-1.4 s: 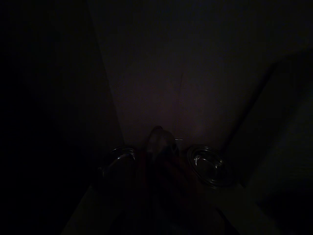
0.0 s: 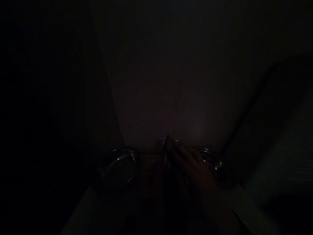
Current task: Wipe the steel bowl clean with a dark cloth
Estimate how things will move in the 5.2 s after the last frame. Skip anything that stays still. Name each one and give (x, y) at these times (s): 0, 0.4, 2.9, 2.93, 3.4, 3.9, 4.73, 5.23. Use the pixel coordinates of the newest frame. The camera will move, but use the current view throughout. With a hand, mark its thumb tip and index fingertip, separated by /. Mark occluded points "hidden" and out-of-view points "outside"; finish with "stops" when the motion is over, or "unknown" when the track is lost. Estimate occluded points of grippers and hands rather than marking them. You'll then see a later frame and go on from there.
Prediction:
steel bowl: (169, 171) (167, 171) hidden hidden hidden (158, 169) (165, 168) (168, 170)
dark cloth: (176, 178) (173, 180) (175, 179) (173, 180) (167, 181) (163, 180) (169, 178) (172, 179)
right hand: (178, 168)/(169, 151) (173, 177)/(163, 160) (175, 173)/(167, 154) (173, 175)/(166, 156) (164, 189)/(158, 172) (163, 189)/(154, 176) (169, 178)/(163, 161) (173, 173)/(166, 155)

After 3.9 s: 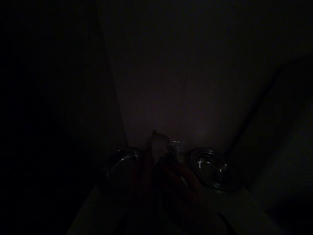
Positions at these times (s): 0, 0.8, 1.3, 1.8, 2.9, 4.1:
steel bowl: (160, 170) (167, 169) (170, 171) hidden (173, 175) (165, 171)
dark cloth: (165, 181) (171, 179) (174, 180) (173, 181) (179, 182) (170, 181)
left hand: (153, 154)/(153, 145) (159, 158)/(161, 150) (163, 162)/(165, 154) unknown
right hand: (166, 190)/(156, 177) (172, 179)/(165, 162) (175, 174)/(168, 156) (173, 178)/(166, 161) (178, 171)/(170, 154) (173, 180)/(165, 162)

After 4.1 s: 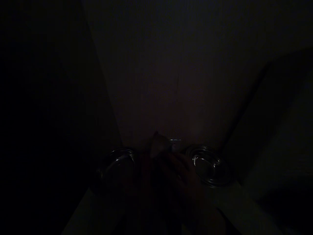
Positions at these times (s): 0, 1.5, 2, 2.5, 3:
dark cloth: (165, 179) (170, 177) (176, 173) (177, 173) (172, 178)
right hand: (168, 178)/(160, 160) (170, 174)/(164, 156) (177, 167)/(171, 147) (179, 163)/(171, 145) (171, 173)/(164, 154)

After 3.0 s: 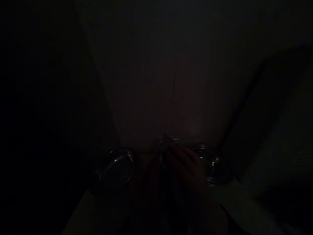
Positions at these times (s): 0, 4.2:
left hand: (156, 162)/(159, 164) (167, 165)/(170, 162)
right hand: (172, 172)/(165, 154) (174, 165)/(168, 149)

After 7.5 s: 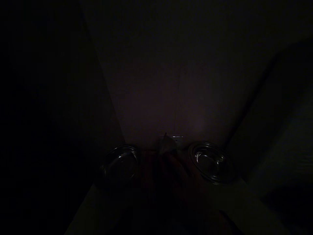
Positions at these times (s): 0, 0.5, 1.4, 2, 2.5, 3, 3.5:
dark cloth: (167, 180) (166, 181) (173, 177) (173, 178) (178, 176) (174, 174) (176, 172)
left hand: (158, 152)/(159, 149) (154, 153)/(154, 148) (155, 155)/(156, 147) (158, 160)/(160, 160) (159, 164)/(157, 160) (150, 154)/(152, 149) (149, 153)/(151, 147)
right hand: (168, 175)/(160, 160) (169, 178)/(159, 164) (172, 171)/(167, 154) (174, 168)/(167, 152) (179, 162)/(173, 147) (175, 168)/(167, 149) (178, 162)/(171, 144)

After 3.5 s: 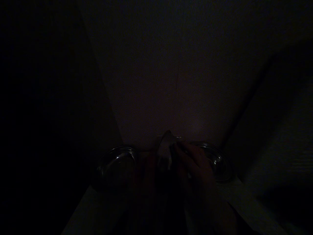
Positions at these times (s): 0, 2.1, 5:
right hand: (179, 163)/(172, 146) (177, 176)/(171, 159) (174, 183)/(165, 167)

